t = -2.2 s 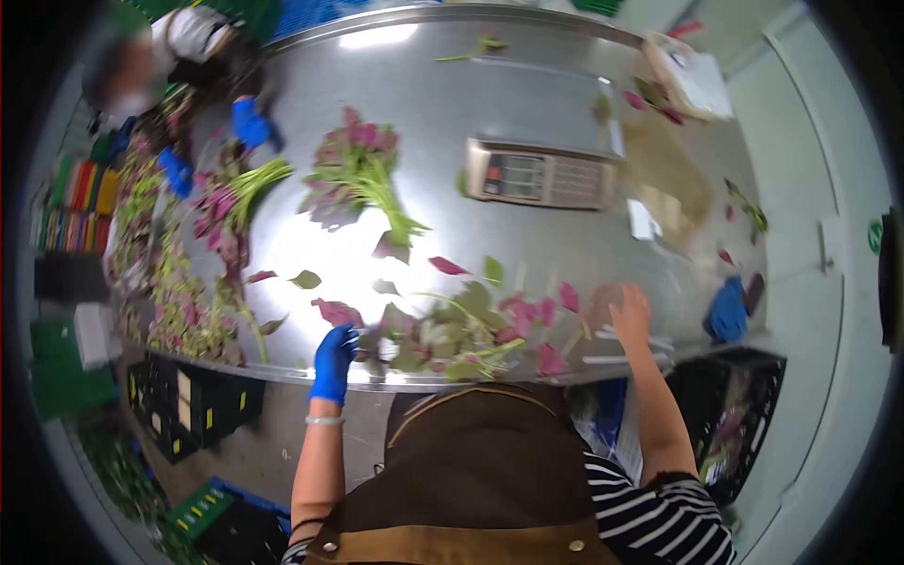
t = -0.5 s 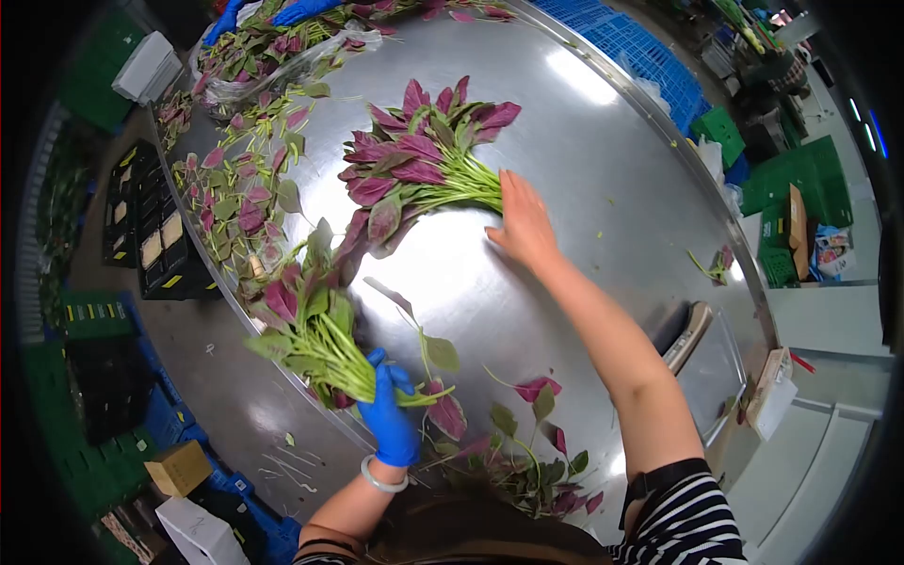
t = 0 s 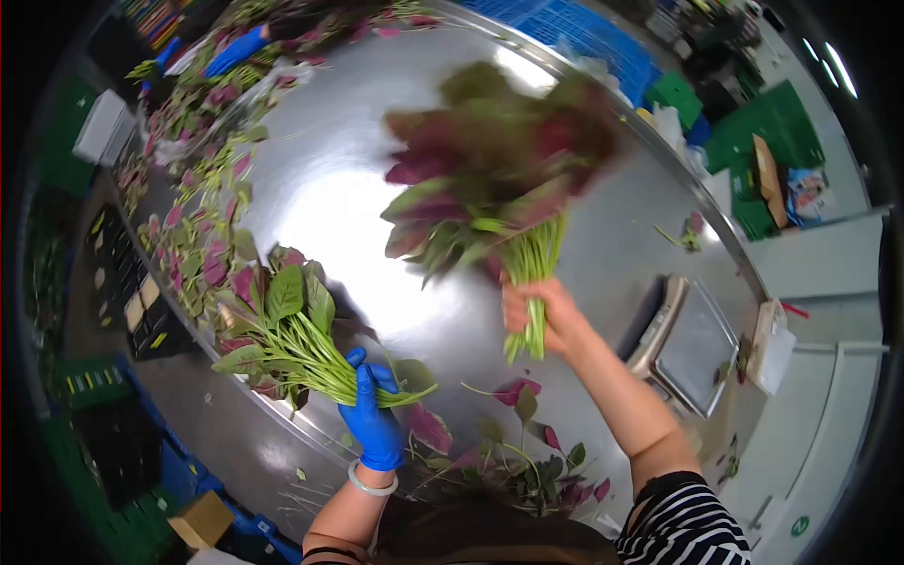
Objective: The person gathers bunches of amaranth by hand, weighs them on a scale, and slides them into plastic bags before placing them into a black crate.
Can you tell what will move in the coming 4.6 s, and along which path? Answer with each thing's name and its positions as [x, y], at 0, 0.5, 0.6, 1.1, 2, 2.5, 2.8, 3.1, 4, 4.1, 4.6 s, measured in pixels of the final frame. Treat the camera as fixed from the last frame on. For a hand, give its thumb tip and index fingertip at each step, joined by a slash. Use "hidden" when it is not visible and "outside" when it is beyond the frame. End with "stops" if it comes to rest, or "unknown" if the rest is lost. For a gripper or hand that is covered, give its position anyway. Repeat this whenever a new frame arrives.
green and purple amaranth bunch: [299, 343] [453, 371] [458, 377] [574, 405] [575, 452] [701, 329] [709, 339] stops
purple-leaved amaranth bunch: [508, 198] [550, 339] [558, 339] [617, 375] [746, 388] [723, 350] hidden hidden hidden hidden hidden
translucent beige wrapping sheet: [734, 424] [734, 424] [734, 424] [734, 424] [734, 424] [734, 424] [734, 424] [734, 424] [710, 427] [702, 447] [652, 477]
left hand: [366, 371]/[368, 356] [480, 395]/[481, 385] [480, 396]/[479, 386] [590, 438]/[581, 431] [580, 430]/[579, 416] [691, 362]/[689, 345] [677, 394]/[680, 382] [583, 444]/[590, 425] [553, 517]/[569, 501] [554, 518]/[569, 501] [567, 510]/[572, 501]
right hand: [508, 287]/[493, 276] [548, 407]/[522, 393] [559, 412]/[531, 396] [588, 468]/[572, 459] [718, 444]/[715, 439] [699, 376]/[712, 371] [706, 406]/[711, 406] [703, 412]/[704, 415] [685, 459]/[688, 454] [683, 477]/[684, 474] [704, 420]/[711, 418]

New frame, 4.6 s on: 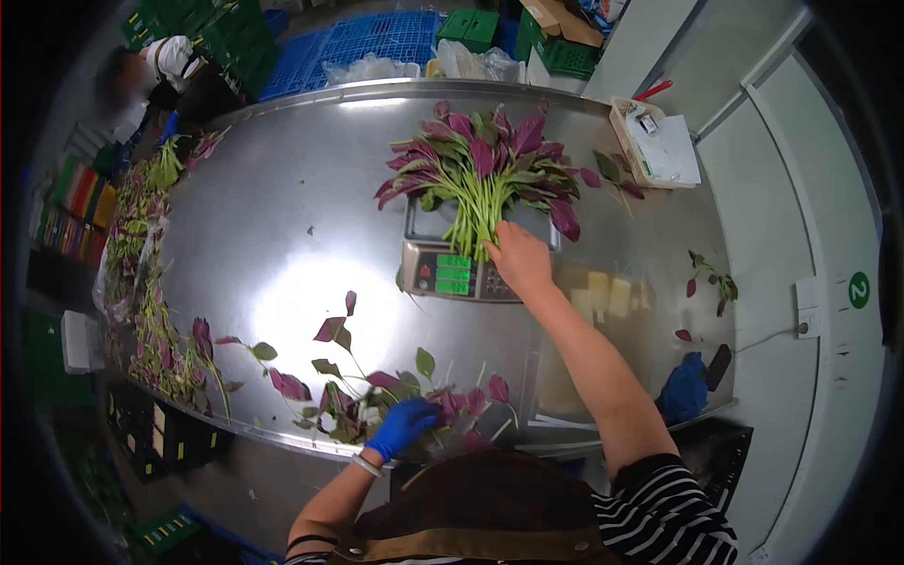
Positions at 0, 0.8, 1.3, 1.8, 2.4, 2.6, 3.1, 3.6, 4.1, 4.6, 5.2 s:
green and purple amaranth bunch: [480, 177] [480, 177] [480, 177] [540, 162] [599, 331] [593, 334] [593, 334] [593, 334] [577, 386] [569, 386] [647, 433]
translucent beige wrapping sheet: [596, 339] [596, 339] [596, 339] [596, 339] [596, 339] [596, 339] [596, 339] [600, 368] [578, 388] [566, 390] [657, 433]
left hand: [433, 420]/[436, 409] [425, 389]/[429, 371] [420, 223]/[432, 228] [539, 197]/[536, 194] [597, 366]/[589, 354] [562, 377]/[554, 365] [552, 369]/[544, 354] [576, 365]/[577, 351] [573, 407]/[582, 379] [555, 414]/[573, 390] [578, 419]/[582, 413]
right hand: [493, 248]/[506, 242] [380, 314]/[383, 295] [528, 200]/[525, 209] [549, 215]/[557, 202] [603, 373]/[602, 361] [626, 387]/[626, 378] [655, 377]/[656, 369] [657, 363]/[656, 360] [578, 409]/[582, 404] [583, 411]/[573, 374] [673, 453]/[671, 420]

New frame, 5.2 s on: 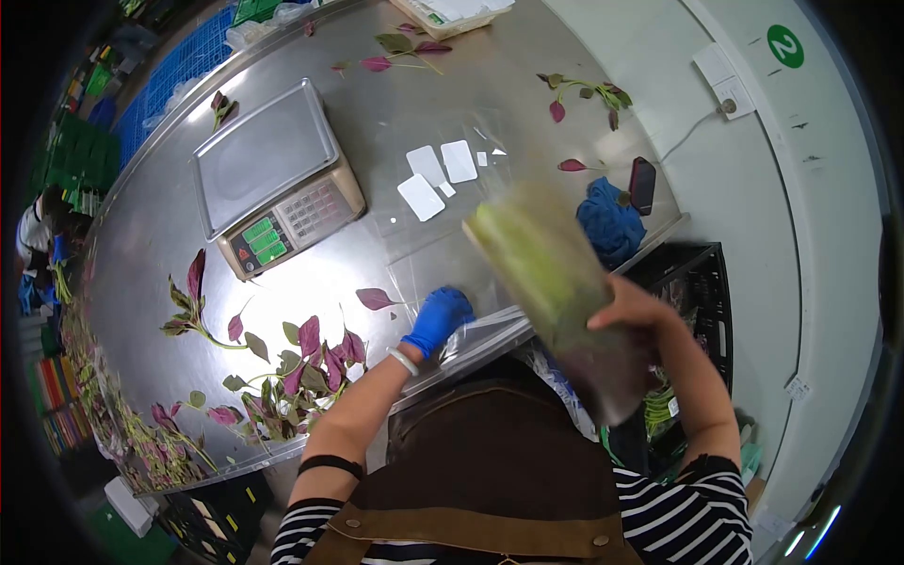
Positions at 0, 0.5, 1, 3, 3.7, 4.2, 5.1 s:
green and purple amaranth bunch: [565, 299] [562, 381] [558, 335] [450, 346] [464, 342] [465, 351] [455, 329]
translucent beige wrapping sheet: [565, 299] [564, 380] [553, 343] [472, 366] [463, 382] [513, 175] [475, 275]
clear plastic bag: [445, 247] [467, 252] [463, 261] [461, 399] [449, 403] [463, 425] [471, 379]
left hand: [469, 316]/[469, 309] [481, 291]/[480, 287] [545, 310]/[545, 287] [373, 423]/[378, 428] [404, 414]/[434, 429] [364, 431]/[407, 449] [453, 450]/[465, 447]
right hand: [587, 325]/[573, 277] [582, 381]/[572, 377] [563, 327]/[544, 325] [550, 346]/[579, 368] [489, 494]/[504, 482] [651, 380]/[658, 342] [544, 411]/[531, 406]

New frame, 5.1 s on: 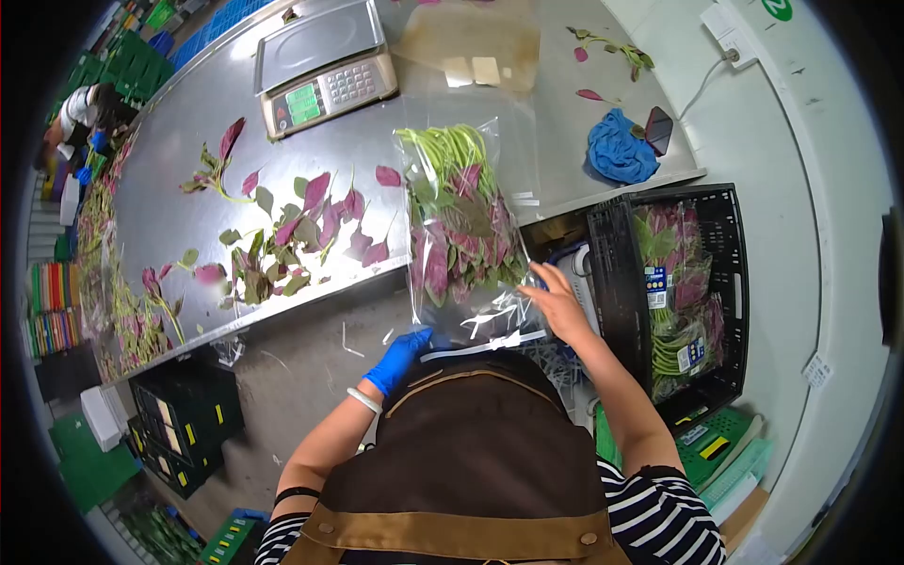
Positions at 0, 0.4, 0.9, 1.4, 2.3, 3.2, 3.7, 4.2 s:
green and purple amaranth bunch: [459, 215] [462, 222] [456, 220] [450, 219] [453, 218] [436, 212] [458, 197] [760, 262]
clear plastic bag: [463, 233] [468, 244] [463, 244] [459, 244] [457, 237] [438, 216] [457, 201] [758, 258]
left hand: [428, 330]/[442, 334] [420, 339]/[430, 336] [419, 344]/[429, 337] [415, 341]/[425, 335] [415, 325]/[429, 307] [393, 266]/[403, 273] [405, 213]/[416, 222] [485, 169]/[499, 182]
right hand: [537, 298]/[524, 286] [435, 361]/[435, 352] [429, 361]/[431, 356] [425, 358]/[429, 348] [521, 298]/[513, 286] [468, 248]/[472, 222] [484, 254]/[476, 230] [785, 297]/[802, 272]

